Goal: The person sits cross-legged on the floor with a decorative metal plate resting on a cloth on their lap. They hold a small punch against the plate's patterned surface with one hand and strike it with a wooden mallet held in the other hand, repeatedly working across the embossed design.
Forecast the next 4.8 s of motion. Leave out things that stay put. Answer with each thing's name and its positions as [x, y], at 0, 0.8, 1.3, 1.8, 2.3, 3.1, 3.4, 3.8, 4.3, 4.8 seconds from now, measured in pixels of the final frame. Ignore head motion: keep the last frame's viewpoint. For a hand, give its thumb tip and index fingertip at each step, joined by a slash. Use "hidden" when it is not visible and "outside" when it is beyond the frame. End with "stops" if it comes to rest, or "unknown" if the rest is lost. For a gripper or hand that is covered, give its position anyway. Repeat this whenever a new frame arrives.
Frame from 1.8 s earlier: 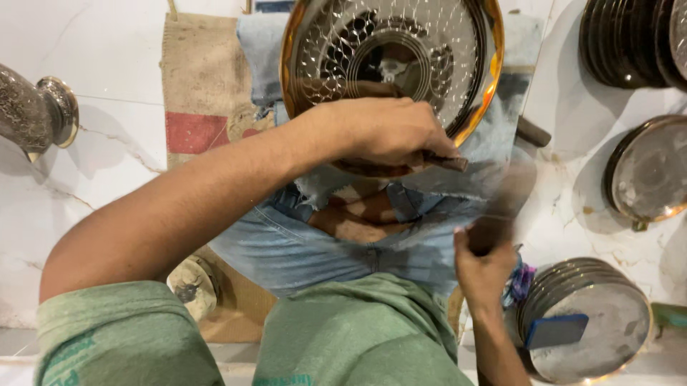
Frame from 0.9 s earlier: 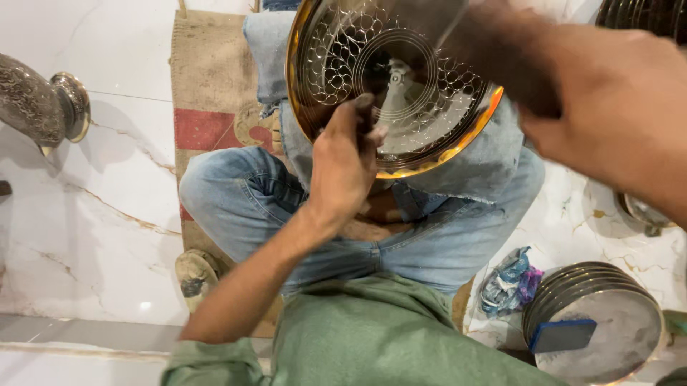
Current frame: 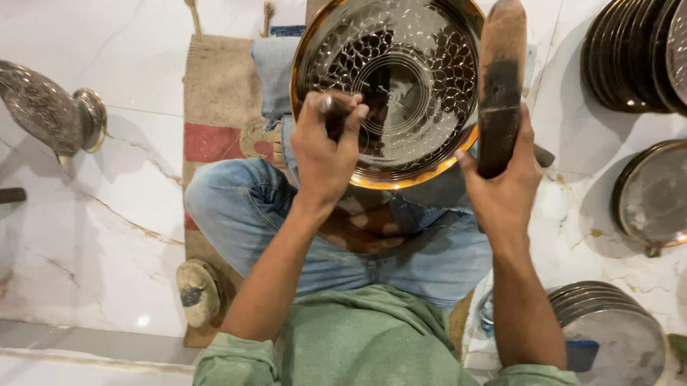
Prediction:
wooden mallet: [500, 118] [493, 109] [506, 182] [555, 159] [472, 100] [534, 121] [541, 190] [520, 215] [506, 145] [499, 74]
small metal punch: [335, 113] [382, 121] [428, 140] [392, 112] [368, 125] [403, 128] [428, 152] [417, 131] [402, 133] [368, 126]
left hand: [364, 109]/[348, 103] [393, 135]/[389, 107] [409, 156]/[446, 128] [399, 136]/[401, 93] [382, 139]/[368, 114] [395, 148]/[404, 117] [412, 166]/[441, 143] [398, 149]/[435, 111] [391, 151]/[409, 114] [379, 145]/[375, 117]
right hand: [466, 152]/[526, 106] [507, 134]/[515, 71] [507, 197]/[560, 156] [504, 197]/[587, 155] [503, 141]/[469, 56] [509, 160]/[527, 88] [495, 215]/[534, 177] [482, 226]/[542, 198] [509, 173]/[531, 109] [499, 122]/[497, 33]

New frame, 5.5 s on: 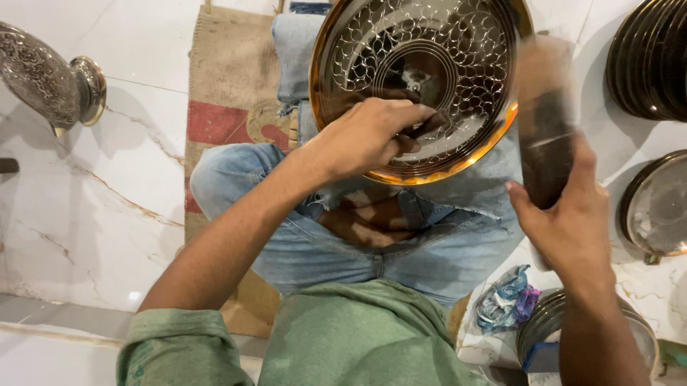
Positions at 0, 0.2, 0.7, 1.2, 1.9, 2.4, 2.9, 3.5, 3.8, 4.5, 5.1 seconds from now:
wooden mallet: [545, 150] [592, 148] [534, 137] [499, 107] [507, 109] [553, 187] [515, 223] [531, 107] [495, 105] [530, 153] [531, 118]
small metal punch: [423, 125] [423, 112] [431, 121] [367, 144] [390, 133] [451, 146] [444, 126] [400, 124] [388, 129] [418, 120] [315, 134]
left hand: [413, 146]/[434, 112] [423, 142]/[437, 97] [413, 144]/[439, 104] [387, 137]/[371, 123] [405, 137]/[399, 109] [439, 162]/[466, 134] [439, 153]/[466, 124] [404, 143]/[407, 106] [406, 139]/[391, 112] [418, 131]/[421, 105] [347, 138]/[325, 120]
right hand: [515, 192]/[551, 132] [540, 184]/[608, 140] [536, 171]/[563, 116] [520, 116]/[453, 58] [525, 123]/[528, 66] [522, 202]/[586, 164] [479, 232]/[537, 201] [538, 149]/[547, 85] [540, 141]/[508, 58] [546, 189]/[566, 111] [489, 158]/[570, 107]

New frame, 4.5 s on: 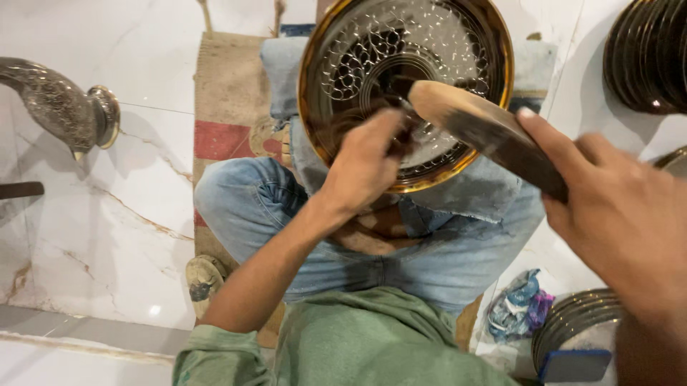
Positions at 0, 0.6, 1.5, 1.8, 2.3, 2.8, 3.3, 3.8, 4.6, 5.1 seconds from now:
wooden mallet: [515, 152] [516, 117] [434, 106] [438, 55] [489, 115] [498, 203] [509, 114] [545, 67] [576, 206] [505, 264]
small metal punch: [403, 127] [306, 145] [324, 143] [330, 141] [373, 126] [373, 99] [354, 140] [368, 139] [447, 161] [457, 179]
left hand: [404, 137]/[404, 112] [336, 147]/[314, 132] [349, 143]/[332, 134] [354, 142]/[335, 133] [379, 147]/[380, 118] [394, 123]/[394, 94] [381, 146]/[362, 120] [394, 146]/[373, 127] [431, 178]/[462, 152] [431, 195]/[463, 190]
right hand: [535, 188]/[545, 109] [479, 159]/[552, 105] [484, 137]/[428, 54] [432, 96]/outside [507, 155]/[492, 85] [467, 222]/[521, 176] [478, 152]/[549, 87] [478, 131]/[548, 42] [516, 226]/[566, 191] [468, 269]/[523, 255]

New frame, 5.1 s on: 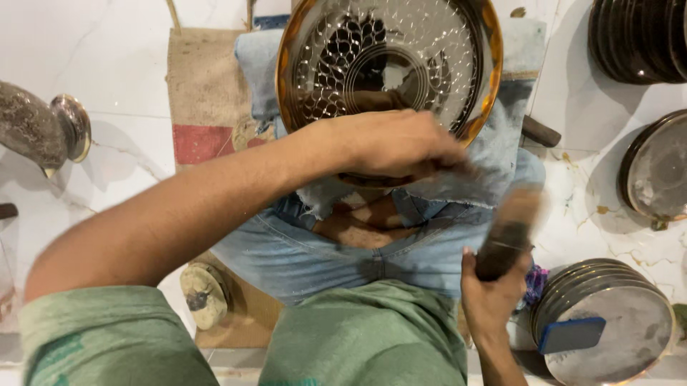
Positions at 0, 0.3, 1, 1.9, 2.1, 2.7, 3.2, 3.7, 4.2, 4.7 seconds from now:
wooden mallet: [505, 244] [532, 243] [554, 192] [532, 87] [571, 106] [530, 230] [535, 207] [537, 137] [484, 111] [540, 148]
small metal punch: [453, 165] [451, 162] [378, 81] [396, 113] [417, 116] [446, 144] [443, 147] [357, 124] [360, 131] [414, 115]
left hand: [427, 184]/[460, 175] [429, 176]/[470, 156] [400, 118]/[408, 76] [394, 133]/[397, 101] [407, 138]/[425, 100] [427, 163]/[467, 136] [418, 162]/[459, 139] [383, 123]/[359, 102] [382, 123]/[361, 106] [415, 131]/[433, 98]
right hand: [467, 253]/[522, 233] [474, 253]/[564, 235] [498, 218]/[572, 169] [532, 138]/[511, 61] [539, 155]/[562, 75] [477, 244]/[549, 214] [487, 224]/[534, 194] [518, 177]/[554, 96] [515, 128]/[449, 50] [545, 165]/[575, 96]

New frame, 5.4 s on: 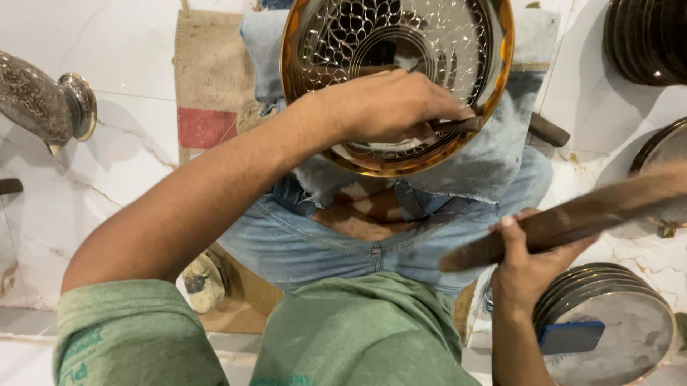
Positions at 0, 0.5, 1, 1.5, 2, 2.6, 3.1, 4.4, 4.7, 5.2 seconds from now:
wooden mallet: [569, 223] [530, 151] [501, 52] [533, 65] [557, 121] [548, 197] [524, 161] [540, 107] [610, 171] [565, 126]
small metal punch: [455, 125] [424, 96] [351, 105] [395, 86] [426, 88] [454, 102] [441, 106] [410, 86] [429, 89] [418, 83]
left hand: [429, 140]/[474, 116] [416, 111]/[434, 74] [380, 106]/[355, 90] [401, 104]/[398, 67] [426, 111]/[441, 69] [434, 123]/[475, 90] [425, 118]/[462, 93] [410, 104]/[415, 63] [411, 113]/[437, 80] [419, 104]/[427, 54]
right hand: [503, 224]/[591, 210] [530, 179]/[574, 118] [522, 115]/[518, 34] [540, 116]/[543, 58] [564, 156]/[613, 76] [491, 219]/[570, 188] [515, 189]/[573, 143] [546, 158]/[571, 86] [542, 169]/[611, 132] [524, 161]/[599, 108]

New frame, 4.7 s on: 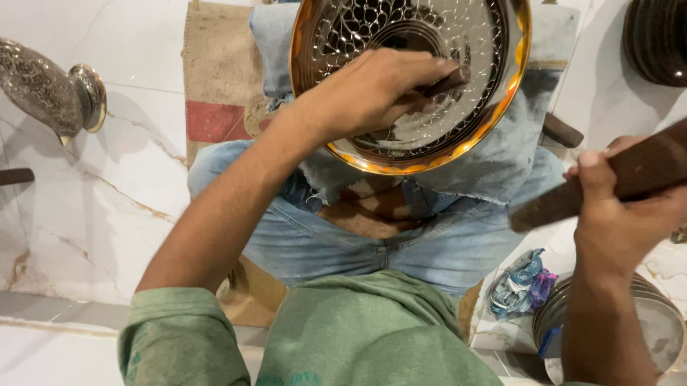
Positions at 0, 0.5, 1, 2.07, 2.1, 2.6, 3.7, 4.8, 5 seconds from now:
wooden mallet: [633, 172] [587, 123] [546, 153] [469, 196] [469, 198] [496, 255] [470, 194] [530, 115] [454, 81]
small metal punch: [444, 83] [434, 76] [457, 98] [351, 114] [343, 116] [272, 151] [370, 84] [363, 130] [358, 111]
left hand: [425, 108]/[454, 73] [434, 98]/[445, 45] [437, 114]/[473, 77] [377, 103]/[365, 84] [367, 106]/[354, 88] [302, 141]/[284, 124] [402, 103]/[392, 63] [380, 115]/[365, 94] [382, 105]/[365, 97]
right hand: [560, 168]/[638, 130] [542, 159]/[626, 104] [550, 177]/[599, 133] [432, 217]/[483, 179] [445, 217]/[497, 181] [469, 381]/[480, 348] [434, 224]/[486, 189] [516, 122]/[424, 48] [508, 118]/[432, 17]

